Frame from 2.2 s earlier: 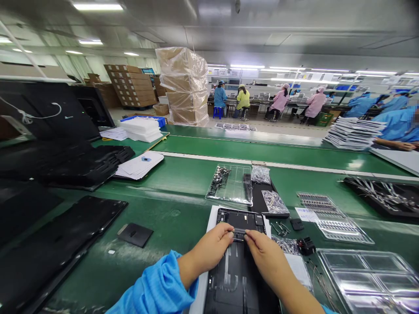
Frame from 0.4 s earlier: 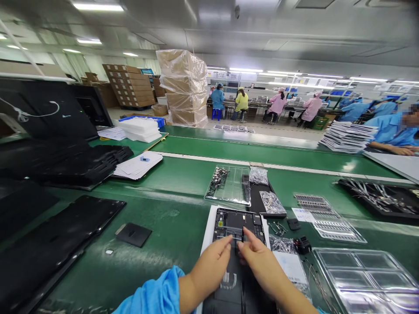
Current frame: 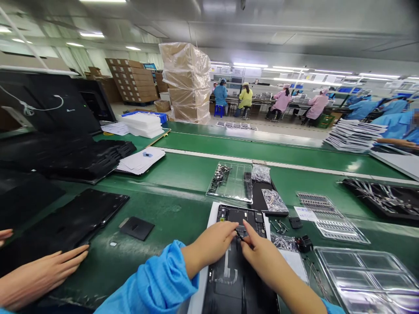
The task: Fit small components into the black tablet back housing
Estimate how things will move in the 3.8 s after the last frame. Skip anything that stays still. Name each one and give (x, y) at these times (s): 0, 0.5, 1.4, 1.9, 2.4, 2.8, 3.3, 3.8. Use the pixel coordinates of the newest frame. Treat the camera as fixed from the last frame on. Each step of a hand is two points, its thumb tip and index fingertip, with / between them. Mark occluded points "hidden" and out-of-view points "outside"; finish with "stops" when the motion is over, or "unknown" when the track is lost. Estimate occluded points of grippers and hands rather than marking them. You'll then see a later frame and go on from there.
thin black strip component: (240, 235) (238, 228) stops
left hand: (235, 233)/(241, 226) (232, 227)/(236, 228) (231, 226)/(234, 226) (231, 227)/(233, 230) (230, 225)/(233, 226) (232, 226)/(235, 229) (239, 236)/(243, 236) (235, 226)/(239, 224)
right hand: (246, 243)/(241, 221) (245, 233)/(242, 227) (244, 230)/(240, 232) (245, 231)/(241, 233) (244, 229)/(241, 228) (243, 228)/(240, 219) (242, 234)/(233, 230) (241, 231)/(236, 227)

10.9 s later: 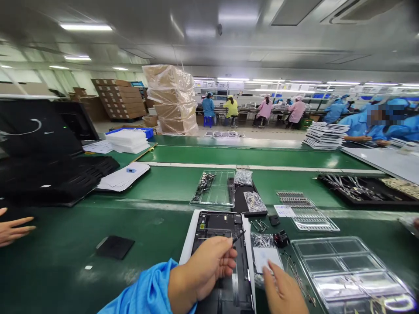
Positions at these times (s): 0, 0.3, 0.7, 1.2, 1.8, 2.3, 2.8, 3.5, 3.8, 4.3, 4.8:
thin black strip component: (237, 239) (233, 247) (221, 240) (219, 223) (217, 214) (217, 213) (219, 214) (217, 213) stops
left hand: (234, 241)/(233, 248) (236, 248)/(240, 255) (212, 239)/(216, 237) (211, 226)/(216, 230) (209, 216)/(213, 220) (207, 217)/(212, 218) (206, 217)/(211, 219) (204, 216)/(209, 220) stops
right hand: (262, 273)/(260, 267) (232, 260)/(228, 247) (230, 246)/(226, 241) (225, 225)/(223, 222) (222, 216)/(221, 217) (222, 214)/(221, 218) (225, 219)/(224, 218) (223, 218)/(221, 215) stops

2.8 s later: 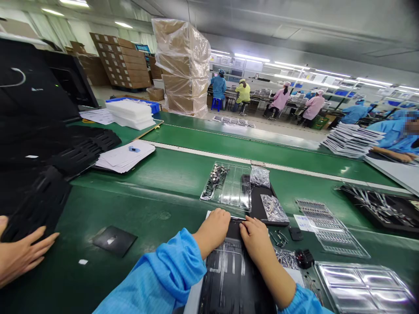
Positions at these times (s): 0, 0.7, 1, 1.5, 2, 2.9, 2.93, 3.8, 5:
thin black strip component: (236, 219) (234, 218) (233, 218) (232, 217) (232, 218) (226, 219) stops
right hand: (242, 225)/(240, 223) (241, 226)/(237, 220) (240, 226)/(235, 219) (238, 226)/(235, 219) (239, 227)/(234, 220) (233, 226)/(230, 217) stops

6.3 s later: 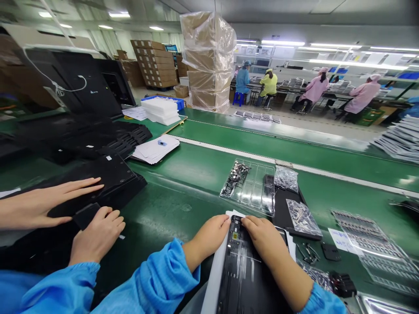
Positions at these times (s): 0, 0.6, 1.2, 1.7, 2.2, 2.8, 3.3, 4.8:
thin black strip component: (236, 219) (238, 219) (248, 222) (250, 220) (252, 220) (247, 220) stops
left hand: (230, 219)/(235, 224) (238, 232)/(233, 220) (245, 229)/(244, 219) (246, 220)/(244, 225) (245, 222)/(245, 224) (244, 223)/(249, 221) (244, 224)/(248, 221) (245, 227)/(245, 221)
right hand: (250, 227)/(240, 222) (244, 227)/(240, 222) (255, 229)/(253, 220) (256, 222)/(254, 224) (259, 228)/(255, 222) (255, 219)/(250, 224) (253, 218)/(248, 218) (252, 212)/(248, 222)

